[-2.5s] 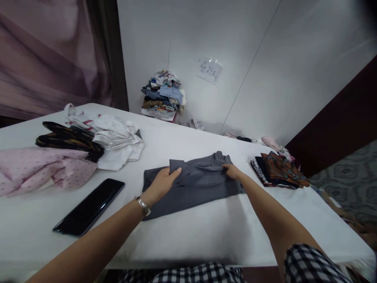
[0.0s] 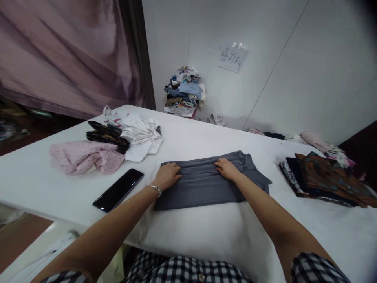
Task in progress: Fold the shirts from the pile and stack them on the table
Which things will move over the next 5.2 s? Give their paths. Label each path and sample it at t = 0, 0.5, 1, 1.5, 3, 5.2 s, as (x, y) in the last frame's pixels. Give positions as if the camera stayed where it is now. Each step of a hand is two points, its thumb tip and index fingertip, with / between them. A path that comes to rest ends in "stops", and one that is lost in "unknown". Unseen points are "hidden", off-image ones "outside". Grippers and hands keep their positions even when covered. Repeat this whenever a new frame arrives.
gray shirt: (206, 182) (205, 182) (206, 182) (205, 182) (205, 182) (227, 181)
left hand: (180, 175)/(181, 170) (179, 167)/(179, 167) (178, 172)/(178, 169) (178, 179)/(177, 169) (175, 179)/(176, 170) unknown
right hand: (217, 168)/(213, 165) (220, 162)/(216, 163) (227, 168)/(222, 163) (239, 161)/(240, 154) (238, 155)/(241, 150) (235, 177)/(229, 173)

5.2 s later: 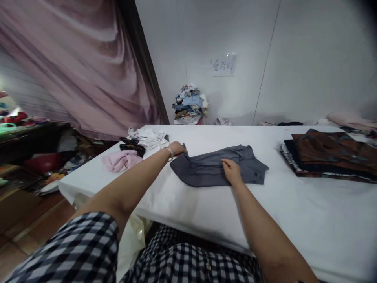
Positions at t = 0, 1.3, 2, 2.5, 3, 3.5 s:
gray shirt: (217, 167) (202, 174) (216, 171) (219, 170) (220, 170) (216, 169)
right hand: (224, 163)/(220, 161) (204, 174)/(201, 170) (229, 161)/(224, 163) (234, 168)/(232, 161) (230, 161)/(236, 164) (226, 163)/(225, 164)

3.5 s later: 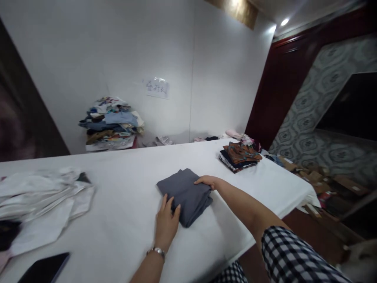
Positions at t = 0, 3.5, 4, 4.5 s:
gray shirt: (186, 195) (246, 144) (249, 150) (252, 158)
right hand: (194, 184)/(193, 186) (238, 141)/(239, 139) unknown

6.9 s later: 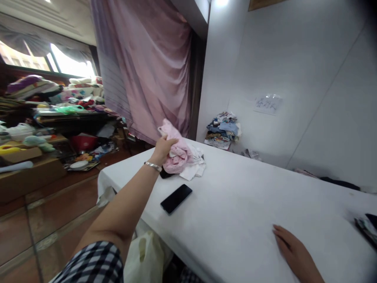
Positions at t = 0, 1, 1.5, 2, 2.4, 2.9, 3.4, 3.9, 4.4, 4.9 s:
pink dotted shirt: (175, 149) (261, 201) (242, 193) (239, 196) (232, 195) (237, 188) (248, 195) (258, 154) (279, 172) (268, 210)
left hand: (178, 141)/(174, 138) (284, 233)/(278, 214) (216, 186)/(217, 182) (220, 195)/(219, 188) (223, 197)/(220, 189) (218, 187)/(218, 184) (241, 180)/(245, 167) (235, 173)/(226, 162) (218, 174)/(218, 175) (225, 165)/(223, 164)
right hand: (276, 238)/(271, 232) (284, 237)/(278, 222) (292, 233)/(287, 226) (275, 210)/(273, 208) (221, 183)/(224, 169) (245, 164)/(247, 169) (256, 185)/(253, 181) (263, 121)/(264, 123) outside outside

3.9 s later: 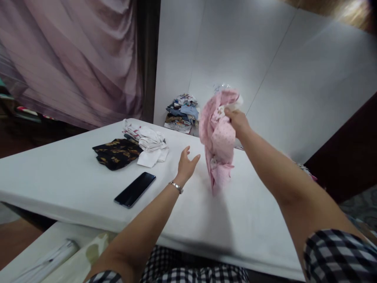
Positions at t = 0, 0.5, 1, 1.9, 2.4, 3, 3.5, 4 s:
pink dotted shirt: (218, 138) (231, 151) (222, 181) (233, 173) (220, 179) (220, 175) (218, 176) (223, 176)
left hand: (199, 156)/(190, 147) (184, 159)/(183, 160) (190, 149)/(187, 149) (215, 121)/(211, 127) (202, 177)/(203, 171) (207, 140)/(204, 138) (195, 180)/(194, 175) (198, 172)/(199, 174)
right hand: (223, 109)/(223, 111) (280, 127)/(280, 127) (278, 178)/(279, 180) (251, 208)/(246, 207) (253, 207)/(247, 201) (254, 204)/(254, 196) (250, 205)/(250, 198) (243, 209)/(244, 197)

